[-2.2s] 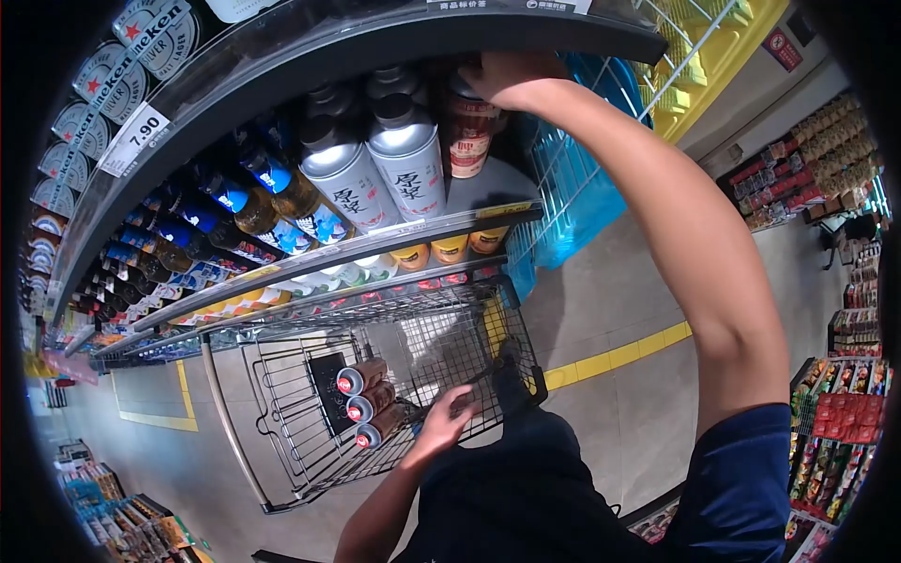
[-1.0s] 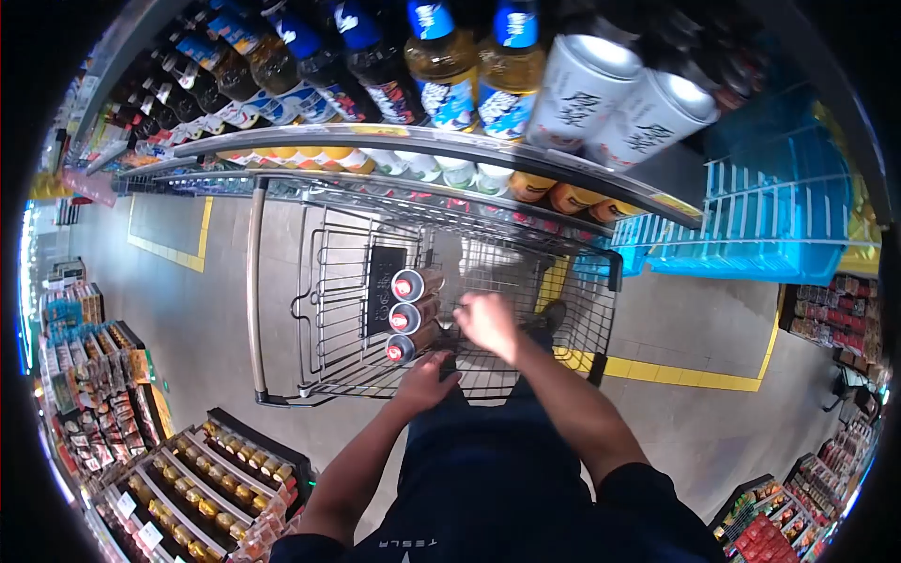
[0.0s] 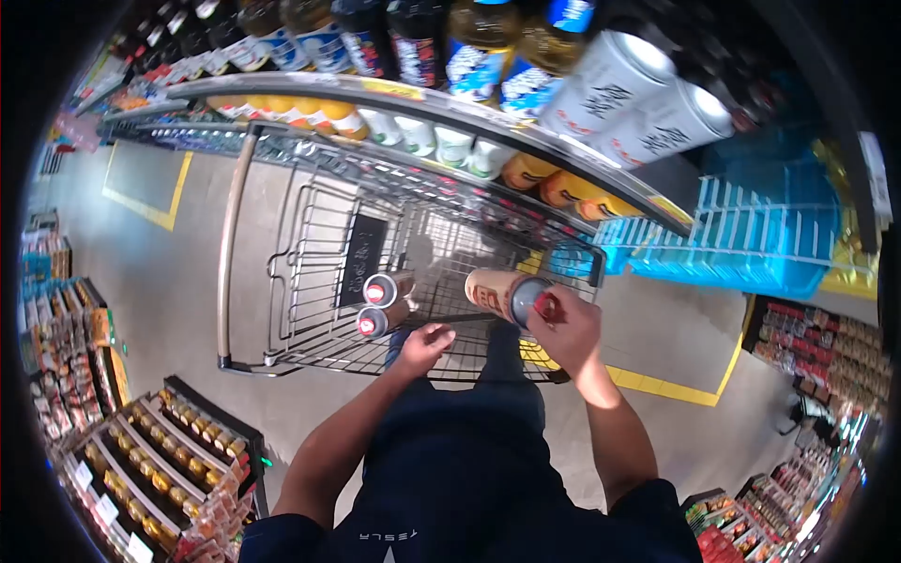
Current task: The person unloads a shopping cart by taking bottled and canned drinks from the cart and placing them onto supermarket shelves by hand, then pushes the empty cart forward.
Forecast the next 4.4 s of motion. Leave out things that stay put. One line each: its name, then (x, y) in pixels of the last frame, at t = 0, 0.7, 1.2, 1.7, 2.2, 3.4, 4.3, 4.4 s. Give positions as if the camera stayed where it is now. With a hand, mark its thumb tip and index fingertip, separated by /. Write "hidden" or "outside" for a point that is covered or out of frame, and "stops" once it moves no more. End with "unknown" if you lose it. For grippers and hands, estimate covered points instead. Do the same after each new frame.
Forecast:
red and cream beer can: (507, 296) (749, 219) (726, 172) (727, 153) (735, 153) hidden (709, 173) (709, 173)
red and cream beer can: (389, 289) (389, 289) hidden hidden hidden (387, 294) (682, 261) (707, 252)
left hand: (452, 336)/(450, 328) (719, 240)/(702, 207) (727, 207)/(720, 186) (748, 221)/(737, 174) (735, 250)/(722, 188) (387, 364)/(382, 344) (649, 328)/(662, 257) (674, 302)/(696, 234)
right hand: (530, 311)/(546, 296) (828, 293)/(842, 271) (787, 200)/(792, 195) (784, 111)/(791, 105) (806, 111)/(815, 94) (374, 295)/(378, 290) (776, 276)/(783, 255) (796, 292)/(809, 270)

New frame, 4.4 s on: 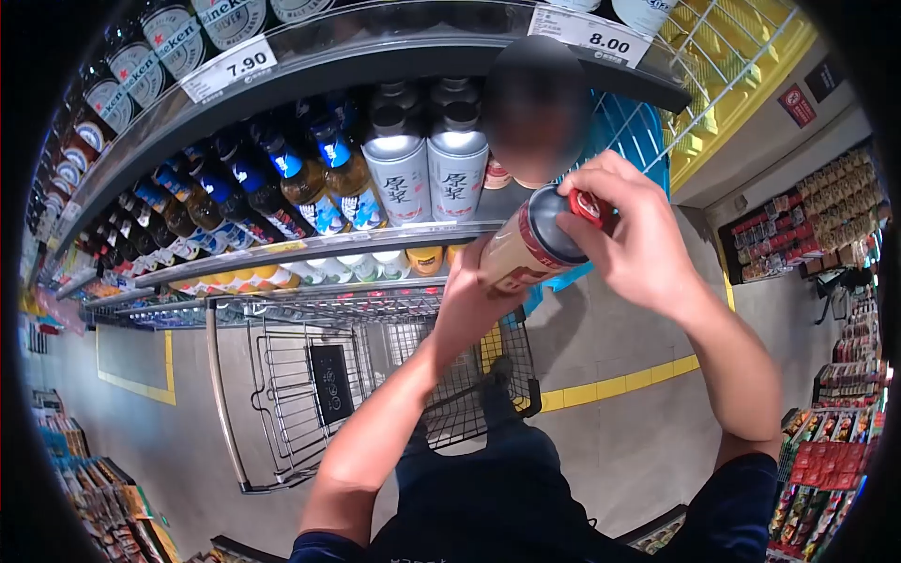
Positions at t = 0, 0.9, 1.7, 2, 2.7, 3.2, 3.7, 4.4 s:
red and cream beer can: (535, 243) (511, 176) stops
red and cream beer can: (364, 426) (364, 426) (364, 426) (364, 426) (364, 422) (432, 392) (511, 354) (516, 373)
left hand: (526, 300)/(509, 238) (534, 258)/(512, 237) (515, 329)/(506, 309) (419, 406)/(409, 393) (366, 467)/(360, 458) (398, 437)/(390, 430) (441, 373)/(483, 376) (465, 461)/(447, 399)
right hand: (569, 221)/(571, 193) (516, 132)/(522, 118) (510, 126)/(515, 106) (527, 219)/(541, 197) (344, 442)/(342, 432) (432, 409)/(431, 399) (591, 314)/(594, 305) (598, 356)/(597, 349)

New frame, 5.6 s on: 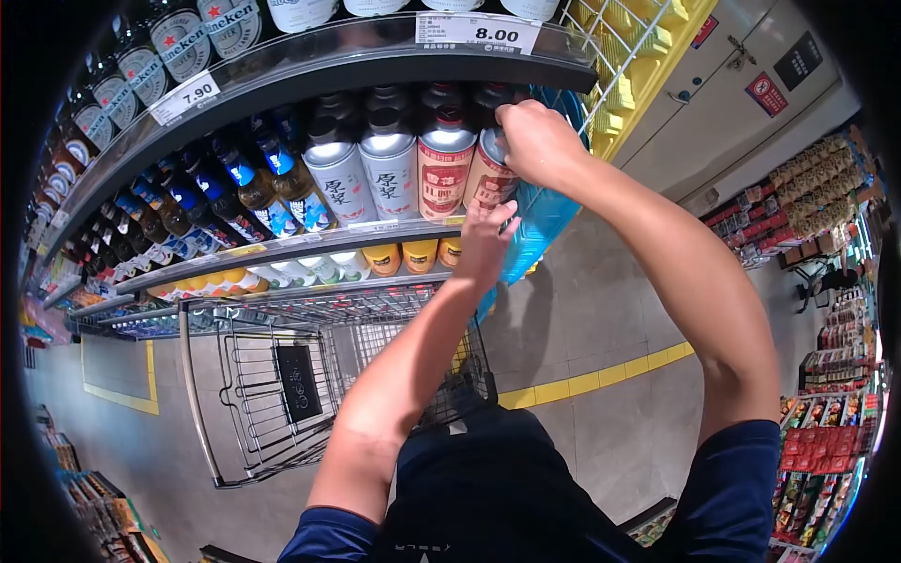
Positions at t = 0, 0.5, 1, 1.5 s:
metal wire shopping cart: (346, 377) (346, 377) (346, 371) (350, 353)
left hand: (507, 206)/(495, 186) (485, 336)/(471, 312) (214, 428)/(191, 417) (265, 469)/(235, 451)
right hand: (510, 144)/(512, 128) (502, 137)/(499, 117) (519, 383)/(523, 385) (492, 436)/(491, 438)

